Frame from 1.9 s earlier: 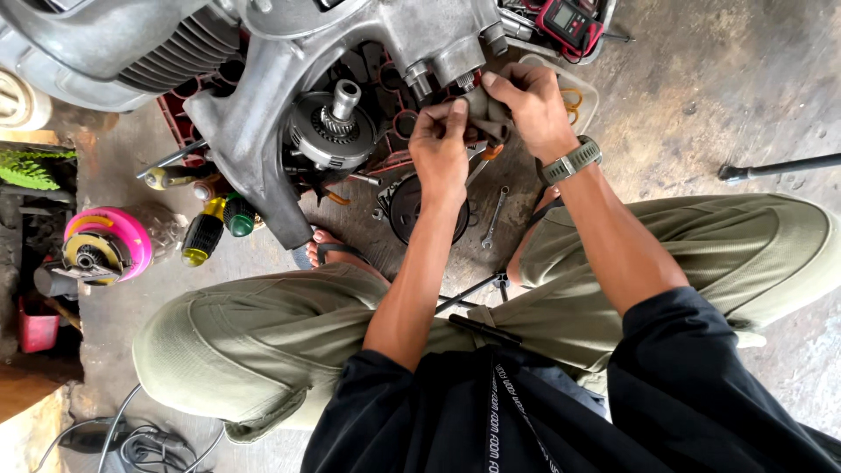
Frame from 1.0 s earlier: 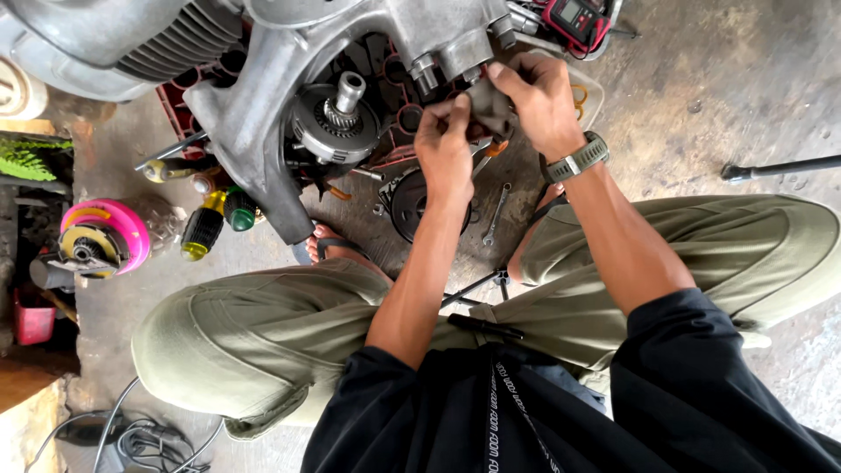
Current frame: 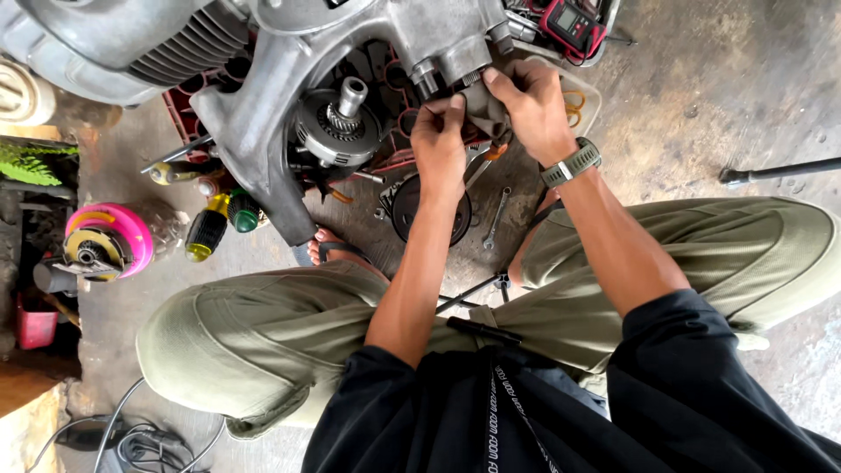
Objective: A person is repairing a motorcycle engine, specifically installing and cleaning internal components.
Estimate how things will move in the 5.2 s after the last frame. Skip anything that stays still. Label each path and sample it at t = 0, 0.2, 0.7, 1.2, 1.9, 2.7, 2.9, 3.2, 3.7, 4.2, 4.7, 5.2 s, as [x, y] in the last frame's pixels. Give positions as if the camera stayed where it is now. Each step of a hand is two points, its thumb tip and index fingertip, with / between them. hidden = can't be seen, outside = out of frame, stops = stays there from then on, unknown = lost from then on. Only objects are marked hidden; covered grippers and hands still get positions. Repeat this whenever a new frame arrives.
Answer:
gray piece of sandpaper: [482, 105] [484, 108] [494, 128] [491, 119] [490, 110] [485, 117] [486, 119] [482, 113] [481, 109] [480, 103] [479, 112] [481, 102]
left hand: [456, 100]/[460, 108] [461, 100]/[467, 115] [476, 132]/[468, 134] [481, 134]/[474, 123] [474, 121]/[470, 113] [455, 109]/[471, 117] [459, 110]/[474, 119] [457, 104]/[468, 123] [453, 94]/[464, 123] [455, 95]/[472, 102] [452, 99]/[465, 105] [451, 90]/[466, 93]
right hand: [488, 70]/[513, 100] [490, 71]/[520, 101] [498, 125]/[507, 128] [498, 133]/[511, 107] [523, 107]/[512, 85] [501, 94]/[507, 118] [500, 99]/[503, 113] [498, 81]/[505, 90] [490, 78]/[513, 104] [491, 74]/[513, 104] stops

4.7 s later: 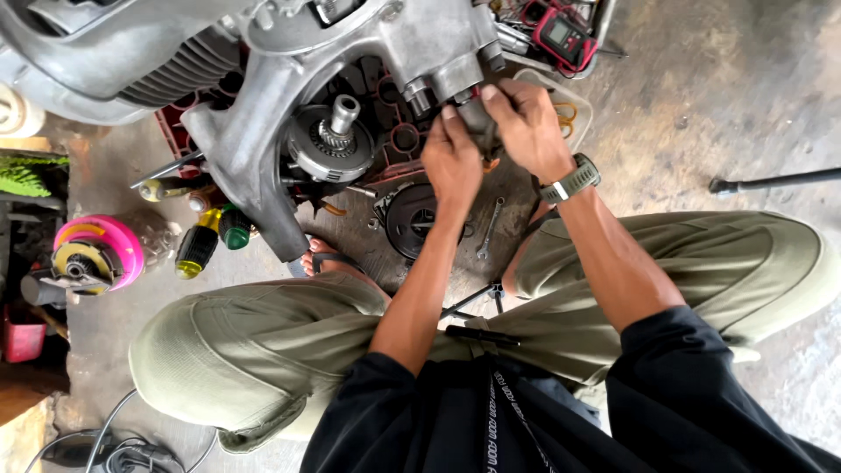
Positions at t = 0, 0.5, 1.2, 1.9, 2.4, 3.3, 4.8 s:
right hand: [484, 80]/[511, 111] [486, 76]/[514, 106] [485, 76]/[509, 109] [485, 73]/[512, 105] [481, 79]/[500, 114] [481, 80]/[510, 112] [486, 170]/[493, 120]

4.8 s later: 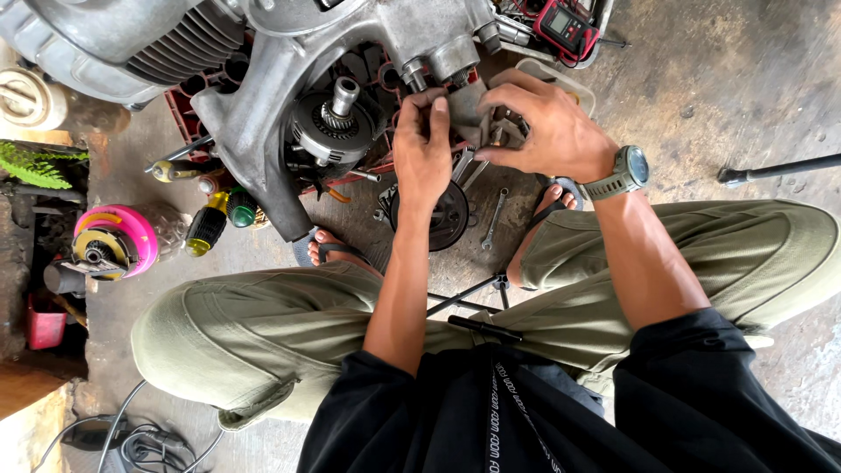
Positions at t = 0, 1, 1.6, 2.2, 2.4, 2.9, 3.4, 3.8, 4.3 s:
gray piece of sandpaper: [467, 108] [502, 116] [487, 112] [494, 125] [488, 121] [478, 101] [474, 102] [475, 101] [491, 74]
left hand: [442, 104]/[444, 102] [498, 140]/[486, 112] [474, 125]/[475, 104] [477, 132]/[482, 113] [474, 128]/[476, 118] [438, 113]/[441, 105] [450, 110]/[452, 98] [449, 113]/[452, 101] [474, 80]/[487, 107]
right hand: [479, 156]/[483, 107] [508, 134]/[509, 111] [488, 124]/[496, 77] [490, 125]/[489, 113] [483, 117]/[488, 111] [472, 74]/[475, 81] [476, 75]/[474, 83] [482, 81]/[476, 87] [512, 72]/[511, 70]

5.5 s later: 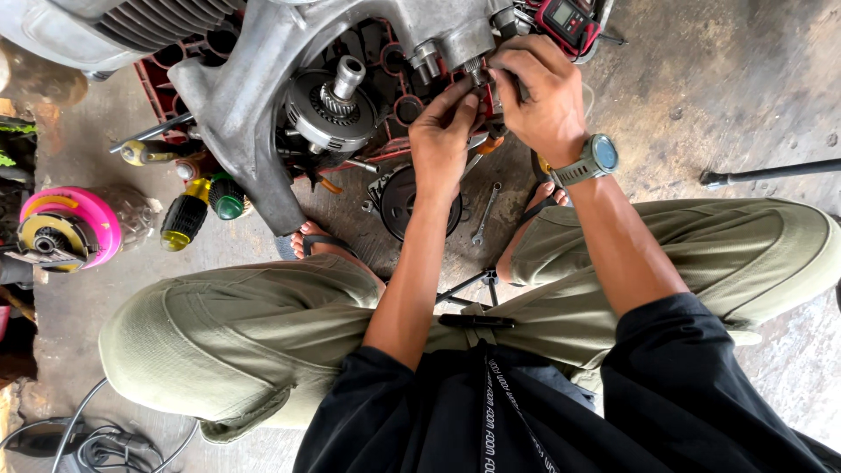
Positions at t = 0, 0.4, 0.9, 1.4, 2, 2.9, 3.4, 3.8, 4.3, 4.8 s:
gray piece of sandpaper: [489, 79] [487, 77] [492, 75] [490, 71] [487, 76] [493, 78] [503, 64] [498, 73] [492, 79] [491, 79]
left hand: [473, 99]/[473, 79] [468, 100]/[464, 77] [473, 87]/[469, 75] [470, 86]/[471, 75] [474, 94]/[475, 75] [470, 87]/[482, 71] [471, 86]/[477, 73] [465, 90]/[476, 75] [450, 92]/[475, 76] [447, 97]/[474, 81]
right hand: [497, 61]/[496, 63] [495, 64]/[493, 67] [500, 61]/[500, 61] [500, 60]/[495, 63] [497, 64]/[492, 63] [499, 74]/[498, 67] [517, 62]/[516, 53] [504, 62]/[521, 40] [504, 65]/[523, 53] [499, 61]/[505, 50]

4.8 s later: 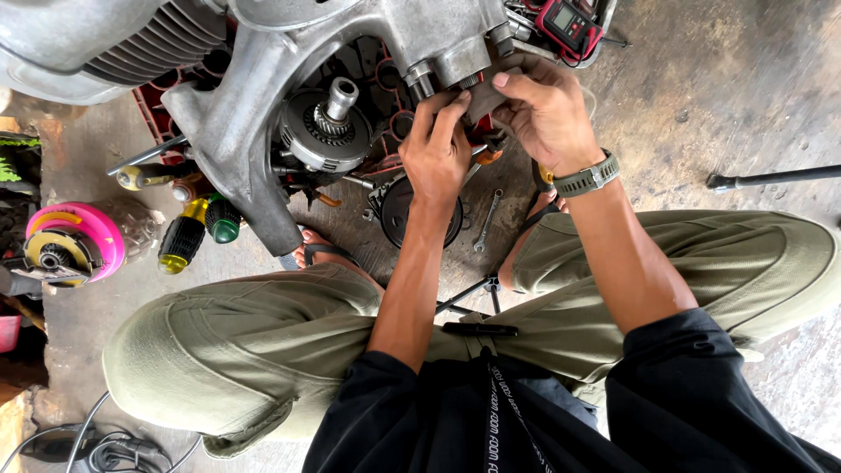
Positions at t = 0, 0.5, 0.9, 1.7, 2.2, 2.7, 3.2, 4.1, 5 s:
left hand: [442, 115]/[469, 99] [443, 119]/[458, 112] [444, 121]/[455, 110] [456, 98]/[463, 103] [458, 91]/[458, 108] [456, 86]/[461, 105] [454, 88]/[452, 112] [456, 89]/[459, 110] [455, 93]/[459, 111]
right hand: [494, 79]/[500, 67] [480, 86]/[495, 88] [481, 82]/[498, 89] [485, 74]/[505, 80] [480, 80]/[495, 89] [489, 67]/[492, 79] [487, 68]/[504, 87] [489, 69]/[500, 91] [486, 76]/[501, 100]

